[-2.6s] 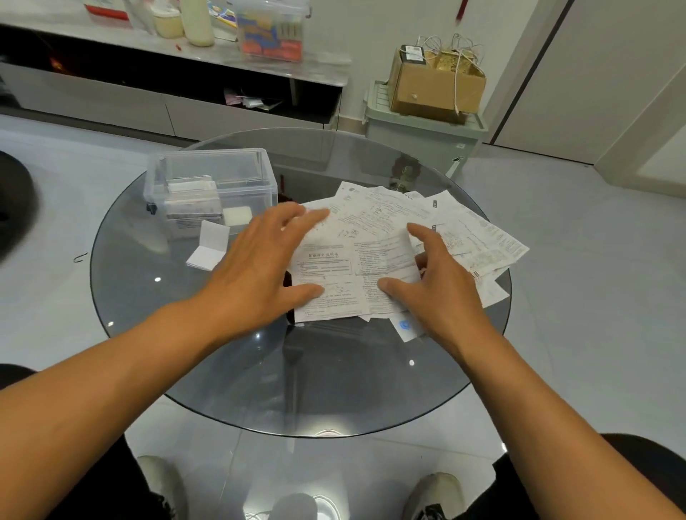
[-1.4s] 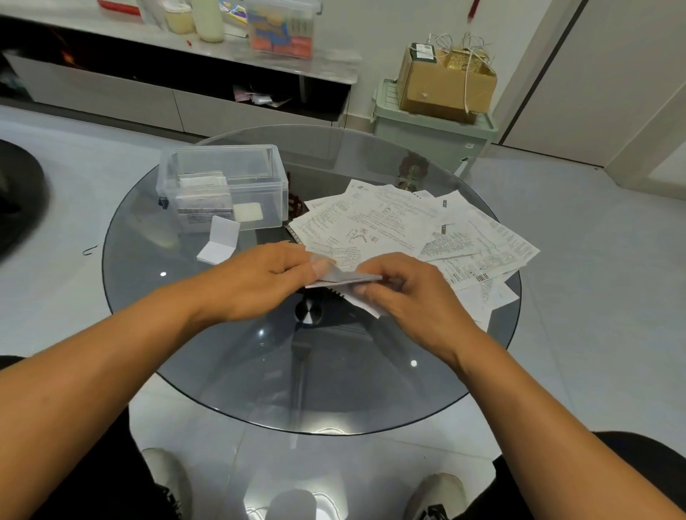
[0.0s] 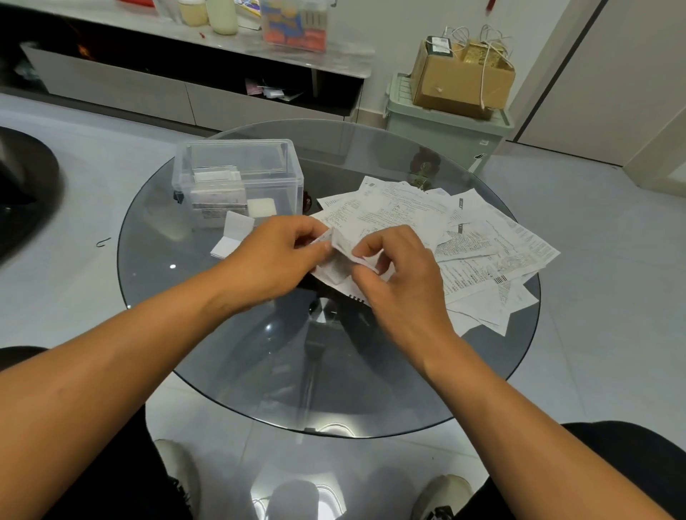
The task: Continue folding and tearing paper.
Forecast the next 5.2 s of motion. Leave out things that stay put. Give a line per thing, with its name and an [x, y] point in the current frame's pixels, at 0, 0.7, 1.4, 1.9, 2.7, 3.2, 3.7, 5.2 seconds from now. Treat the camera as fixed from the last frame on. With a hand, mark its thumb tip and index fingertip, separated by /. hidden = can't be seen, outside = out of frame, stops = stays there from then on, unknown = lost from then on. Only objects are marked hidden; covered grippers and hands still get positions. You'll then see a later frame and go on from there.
white printed leaflet: [341, 255] [314, 253] [279, 247] [248, 241] stops
white leaflet with black logo: [386, 217] [386, 217] [353, 249] [355, 282] [365, 282] [364, 278] [371, 286] [347, 272]
left hand: [333, 243]/[339, 246] [316, 231]/[300, 252] [228, 278]/[254, 254] [315, 277]/[351, 221] [345, 319]/[348, 266] [350, 324]/[352, 271] [337, 299]/[346, 287] [337, 288]/[338, 270]
right hand: [348, 262]/[357, 257] [353, 250]/[339, 231] [349, 289]/[346, 303] [386, 282]/[374, 282] [382, 263]/[412, 217] [404, 271]/[407, 229] [391, 323]/[388, 298] [372, 266]/[358, 248]

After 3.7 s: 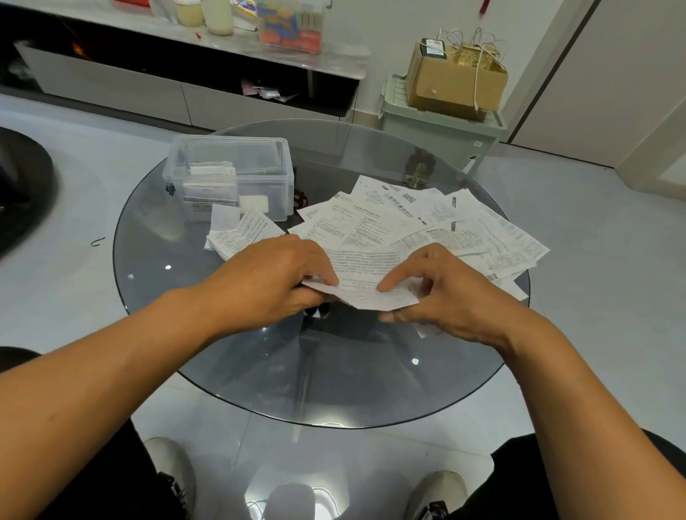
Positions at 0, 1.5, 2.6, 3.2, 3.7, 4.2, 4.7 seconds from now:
white leaflet with black logo: [362, 279] [339, 266] [323, 280] [284, 242] [255, 238] [222, 233] [222, 233]
small white printed leaflet: hidden [350, 225] [350, 225] [350, 225] [350, 225] [334, 257] [340, 289]
left hand: [331, 294]/[339, 282] [330, 283]/[331, 266] [317, 295]/[327, 261] [283, 224]/[284, 233] [239, 243]/[244, 247] [286, 278]/[319, 228] [323, 278]/[335, 277]
right hand: [384, 317]/[380, 293] [365, 261]/[351, 244] [324, 288]/[334, 271] [331, 263]/[334, 268] [325, 297]/[333, 274] [368, 280]/[347, 252] [372, 335]/[362, 259]

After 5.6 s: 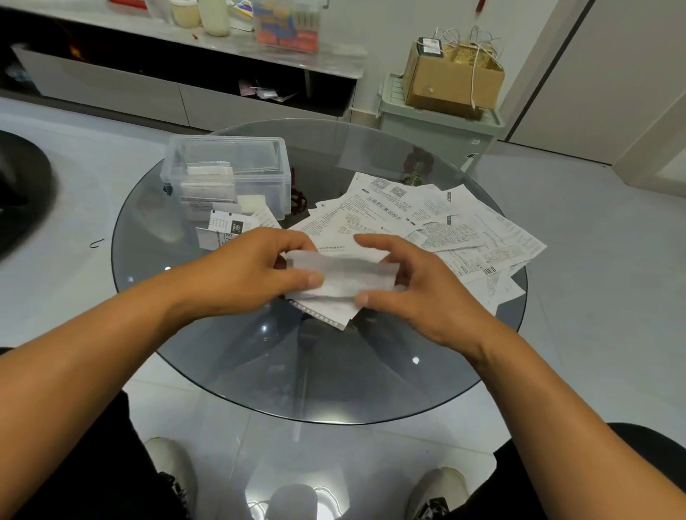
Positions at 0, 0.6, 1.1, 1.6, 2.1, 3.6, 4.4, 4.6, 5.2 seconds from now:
small white printed leaflet: [343, 276] [347, 263] [318, 263] [335, 272] [329, 254] hidden [272, 236] stops
long white leaflet with patterned edge: [327, 309] [327, 309] [327, 309] [327, 309] [327, 309] [344, 288] [376, 295] [389, 305] [393, 311]
left hand: [322, 276]/[319, 273] [322, 289]/[331, 273] [314, 295]/[331, 203] [334, 269]/[334, 274] [335, 277]/[336, 230] [296, 256]/[319, 238] [336, 271]/[348, 249] [346, 293]/[378, 241] [366, 376]/[387, 289]
right hand: [360, 298]/[356, 238] [365, 251]/[394, 209] [341, 274]/[324, 260] [337, 278]/[345, 283] [342, 271]/[361, 265] [367, 314]/[360, 267] [412, 308]/[381, 257] [423, 310]/[402, 255] [410, 309]/[396, 264]

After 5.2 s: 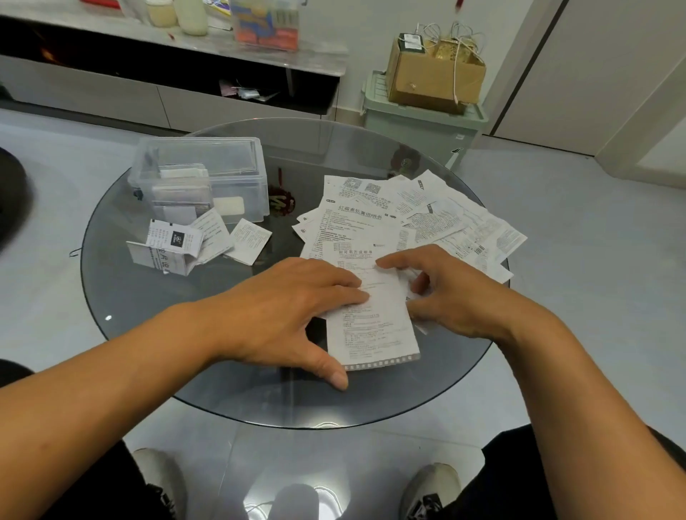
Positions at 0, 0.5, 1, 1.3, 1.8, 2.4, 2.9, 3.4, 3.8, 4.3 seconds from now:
small white printed leaflet: [248, 241] [248, 241] [248, 241] [248, 241] [248, 241] [248, 241] [248, 241] [248, 241] [248, 241] [265, 245]
long white leaflet with patterned edge: [370, 311] [367, 303] [360, 265] [352, 262] [360, 272] [356, 268] [353, 281] [332, 260] [335, 255] [343, 253]
left hand: [347, 378]/[369, 288] [354, 306]/[350, 301] [348, 291]/[341, 213] [335, 288]/[341, 217] [348, 308]/[346, 269] [340, 286]/[344, 238] [339, 288]/[339, 260] [340, 258]/[335, 275] [311, 257]/[331, 245] [275, 254]/[266, 214]
right hand: [393, 307]/[378, 262] [388, 307]/[383, 294] [367, 256]/[371, 238] [337, 287]/[375, 213] [385, 252]/[385, 224] [352, 281]/[378, 269] [347, 294]/[362, 258] [331, 262]/[346, 270] [340, 253]/[358, 257] [351, 245]/[350, 256]

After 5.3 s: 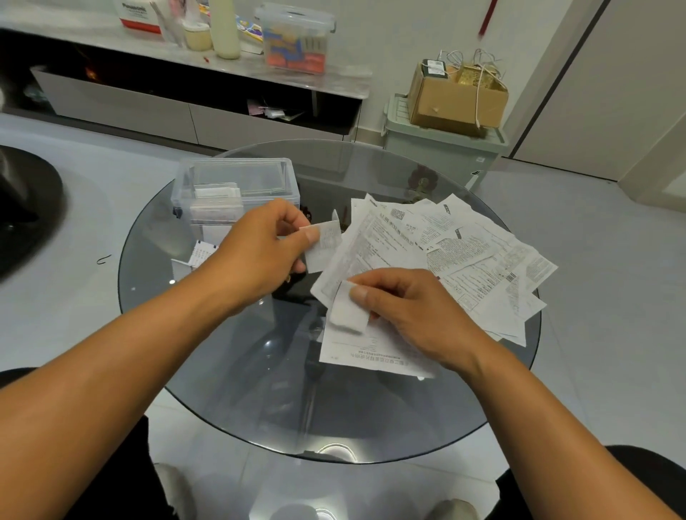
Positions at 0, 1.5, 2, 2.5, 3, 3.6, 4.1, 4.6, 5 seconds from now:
white printed leaflet: [249, 257] [249, 257] [249, 257] [249, 257] [249, 257] [249, 257] [258, 274] [283, 298] [286, 303]
white leaflet with black logo: [197, 258] [225, 258] [278, 250] hidden hidden hidden hidden hidden hidden
long white leaflet with patterned edge: [350, 308] [346, 274] [315, 284] [326, 275] [330, 291] [314, 288] [334, 268] [335, 270] [317, 272]
left hand: [316, 223]/[309, 230] [241, 290]/[251, 246] [273, 253]/[277, 254] [313, 281]/[323, 264] [319, 282]/[331, 291] [260, 230]/[232, 228] [247, 275]/[241, 231] [274, 298]/[281, 296] [286, 302]/[274, 287]
right hand: [356, 290]/[345, 286] [353, 272]/[360, 278] [319, 287]/[317, 288] [334, 275]/[344, 282] [319, 295]/[345, 289] [330, 283]/[332, 294] [346, 265]/[347, 280] [347, 267]/[349, 280] [328, 273]/[328, 281]

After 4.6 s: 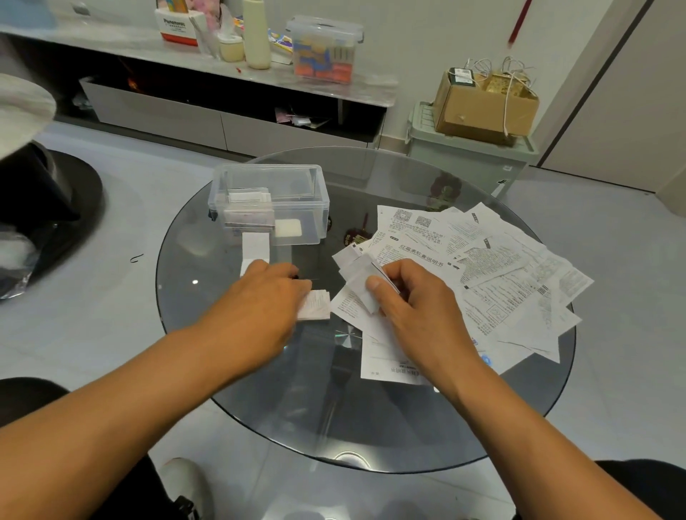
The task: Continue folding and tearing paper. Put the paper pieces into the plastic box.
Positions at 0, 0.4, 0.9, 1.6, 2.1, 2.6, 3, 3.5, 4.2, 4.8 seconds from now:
long white leaflet with patterned edge: [362, 278] [345, 280] [336, 298] [327, 298] [359, 271] [343, 273] [335, 287] [339, 283] [327, 194] [301, 220]
small blank folded paper: [255, 250] [255, 250] [255, 250] [253, 254] [299, 269] hidden hidden hidden hidden hidden
clear plastic box: [271, 204] [271, 204] [271, 204] [271, 204] [271, 204] [271, 204] [271, 204] [271, 204] [300, 254] [304, 258]
left hand: [300, 303]/[307, 302] [312, 308]/[301, 293] [331, 297]/[326, 304] [267, 267]/[242, 251] [302, 261]/[292, 259] [331, 300]/[355, 287] [331, 296]/[332, 290] [304, 254]/[301, 203] [282, 274]/[281, 265] [288, 297]/[286, 263]
right hand: [375, 276]/[376, 289] [356, 281]/[355, 289] [341, 299]/[335, 269] [333, 301]/[340, 309] [361, 269]/[360, 279] [350, 274]/[343, 272] [350, 283]/[329, 262] [350, 280]/[346, 281] [336, 193]/[327, 202] [305, 218]/[297, 226]

